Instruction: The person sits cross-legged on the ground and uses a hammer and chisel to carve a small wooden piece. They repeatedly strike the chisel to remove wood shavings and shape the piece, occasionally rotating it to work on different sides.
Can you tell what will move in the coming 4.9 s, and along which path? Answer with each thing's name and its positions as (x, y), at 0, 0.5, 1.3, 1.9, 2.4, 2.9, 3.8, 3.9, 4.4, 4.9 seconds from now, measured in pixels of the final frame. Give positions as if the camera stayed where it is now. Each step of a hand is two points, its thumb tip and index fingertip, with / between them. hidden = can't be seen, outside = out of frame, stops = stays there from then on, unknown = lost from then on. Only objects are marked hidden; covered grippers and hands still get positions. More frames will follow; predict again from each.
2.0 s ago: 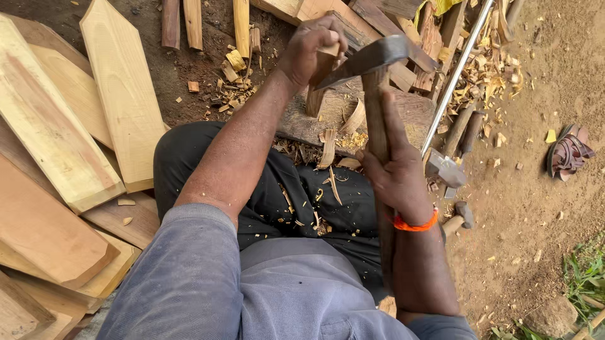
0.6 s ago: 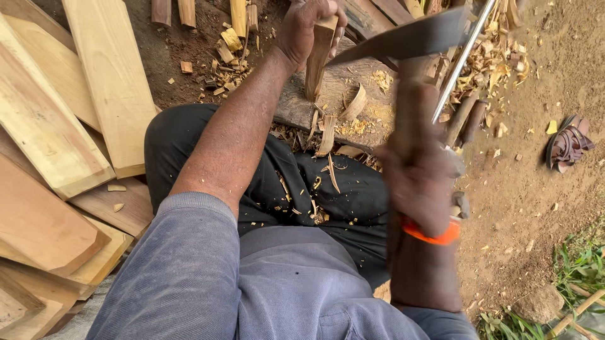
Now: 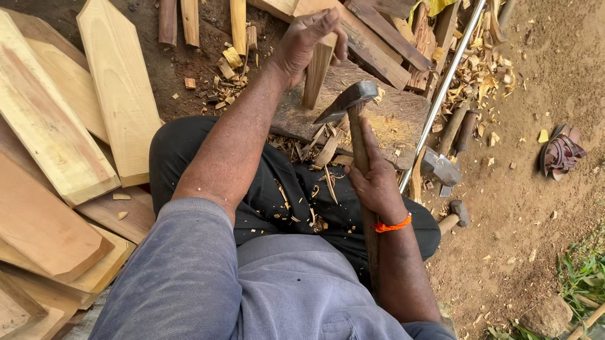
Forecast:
adze with wooden handle: (359, 142) (440, 102) (474, 100) (467, 107) (360, 139) (476, 113) (526, 115) (476, 106) (408, 106) (439, 111)
left hand: (331, 16)/(340, 37) (333, 34)/(342, 44) (333, 33)/(339, 42) (326, 25)/(337, 38) (320, 11)/(331, 20) (323, 25)/(333, 41) (322, 35)/(333, 45) (322, 35)/(333, 44) (325, 28)/(334, 42) (332, 41)/(338, 48)
right hand: (347, 170)/(366, 120) (388, 148)/(437, 81) (426, 153)/(502, 105) (393, 152)/(432, 94) (348, 164)/(370, 112) (411, 154)/(501, 94) (435, 148)/(527, 93) (403, 144)/(461, 85) (374, 144)/(415, 80) (397, 156)/(462, 93)

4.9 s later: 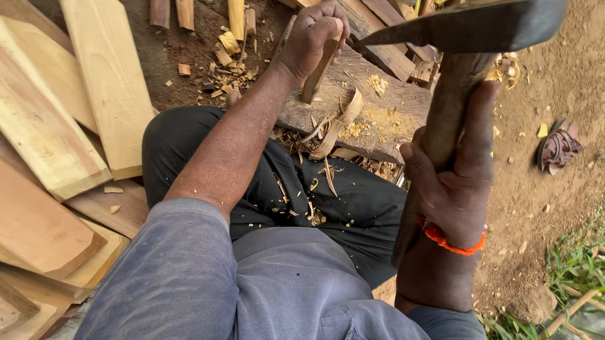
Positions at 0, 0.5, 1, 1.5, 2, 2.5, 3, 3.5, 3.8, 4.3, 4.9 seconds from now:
adze with wooden handle: (449, 109) (411, 113) (399, 114) (364, 134) (412, 115) (405, 111) (392, 123) (416, 101) (385, 103) (379, 107) (390, 109)
left hand: (336, 30)/(342, 37) (333, 23)/(341, 34) (339, 17)/(334, 0) outside/(336, 15) (343, 27)/(333, 32) (345, 30)/(333, 32) (331, 16)/(342, 28) (337, 27)/(344, 31) (341, 30)/(346, 35) (345, 32)/(350, 35) (346, 31)/(349, 36)
right hand: (403, 154)/(474, 90) (373, 160)/(403, 103) (371, 157)/(399, 103) (353, 159)/(375, 108) (374, 157)/(406, 102) (380, 151)/(422, 91) (373, 160)/(406, 101) (388, 145)/(439, 82) (374, 137)/(419, 65) (375, 139)/(415, 72) (369, 148)/(402, 85)

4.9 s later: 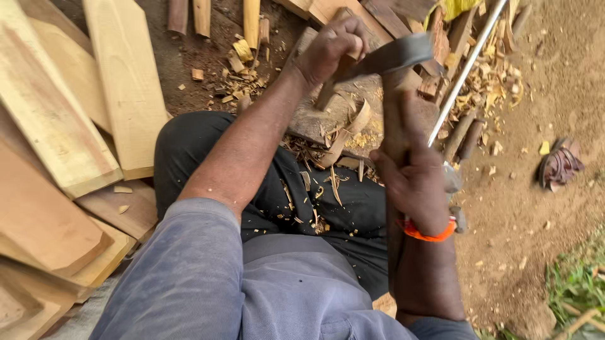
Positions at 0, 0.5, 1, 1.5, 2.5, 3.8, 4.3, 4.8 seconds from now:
adze with wooden handle: (397, 118) (406, 112) (382, 130) (432, 126) (367, 144) (386, 136) (366, 141) (428, 131)
small tapered wooden piece: (334, 77) (326, 72) (327, 72) (327, 72) (327, 66) hidden (332, 69) (325, 72)
left hand: (353, 41)/(356, 46) (349, 39)/(352, 41) (345, 31)/(351, 43) (333, 18)/(346, 40) (332, 8)/(346, 27) unknown
right hand: (375, 156)/(410, 95) (383, 157)/(431, 100) (369, 166)/(395, 116) (398, 168)/(440, 115) (356, 168)/(377, 120) (367, 162)/(397, 112) (355, 168)/(372, 114) (385, 168)/(431, 110)

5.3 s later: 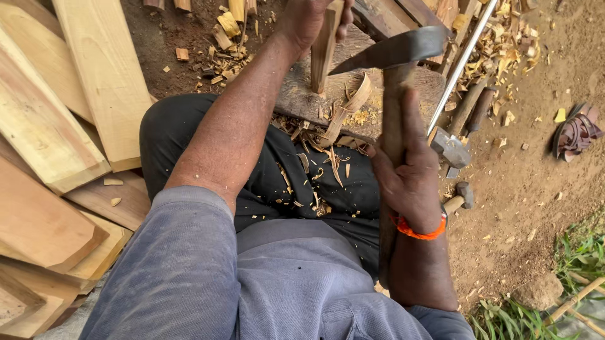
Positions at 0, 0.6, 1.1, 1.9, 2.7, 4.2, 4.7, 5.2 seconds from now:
adze with wooden handle: (394, 115) (374, 125) (383, 113) (375, 132) (399, 134) (388, 144) (388, 141) (445, 144)
small tapered wooden piece: (324, 48) (336, 48) (335, 49) outside outside (348, 71) (354, 62) (351, 75)
left hand: outside/(349, 6) (366, 8)/outside (364, 9)/(357, 3) outside outside (361, 22)/(377, 23) (375, 19)/(373, 36) (375, 32)/(370, 45)
right hand: (366, 149)/(400, 91) (359, 152)/(384, 98) (365, 146)/(397, 86) (382, 144)/(374, 120) (377, 151)/(413, 105) (367, 155)/(404, 111) (367, 167)/(402, 117) (404, 175)/(465, 123)

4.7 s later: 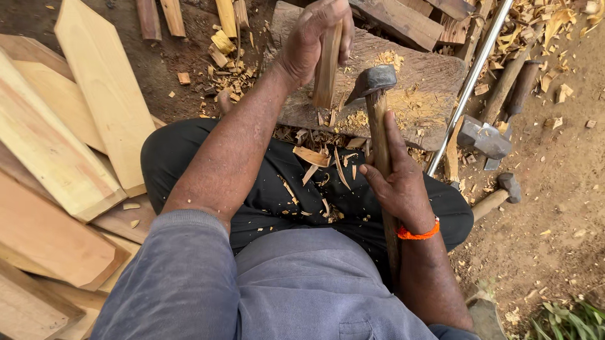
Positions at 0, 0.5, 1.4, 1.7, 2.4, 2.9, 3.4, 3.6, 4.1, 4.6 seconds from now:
adze with wooden handle: (380, 140) (425, 140) (531, 134) (407, 115) (392, 127) (392, 129) (410, 115) (446, 116) (399, 112) (387, 127)
small tapered wooden piece: (328, 62) (329, 76) (329, 74) (326, 75) (326, 69) (321, 68) (323, 71) (325, 73) (322, 65) (318, 65)
left hand: (337, 15)/(346, 31) (345, 27)/(345, 41) (347, 31)/(346, 48) (343, 24)/(344, 43) (350, 19)/(341, 36) (330, 12)/(336, 41) (333, 21)/(341, 41) (332, 21)/(337, 40) (334, 11)/(337, 24) (333, 7)/(335, 28)
right hand: (362, 170)/(391, 113) (387, 178)/(441, 114) (426, 180)/(508, 113) (390, 164)/(427, 97) (371, 164)/(395, 106) (378, 165)/(403, 105) (391, 161)/(423, 88) (396, 166)/(454, 87) (380, 156)/(401, 90) (377, 163)/(396, 102)

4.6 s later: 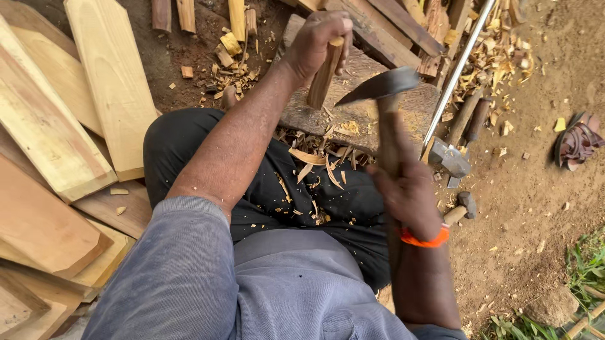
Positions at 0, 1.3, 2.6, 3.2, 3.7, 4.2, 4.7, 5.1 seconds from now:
adze with wooden handle: (389, 137) (391, 123) (461, 137) (353, 139) (353, 142) (371, 143) (383, 129) (383, 131)
small tapered wooden piece: (325, 74) (331, 84) (329, 75) (329, 76) (323, 76) (336, 77) (334, 86) (333, 90)
left hand: (346, 24)/(344, 43) (362, 39)/(352, 55) (350, 25)/(348, 43) (352, 27)/(345, 42) (347, 24)/(342, 39) (355, 30)/(353, 44) (367, 52)/(353, 54) (370, 54)/(357, 58)
right hand: (375, 169)/(401, 115) (393, 155)/(446, 86) (392, 166)/(448, 108) (355, 161)/(360, 104) (352, 164)/(365, 110) (361, 165)/(380, 110) (379, 160)/(409, 95) (373, 158)/(400, 94)

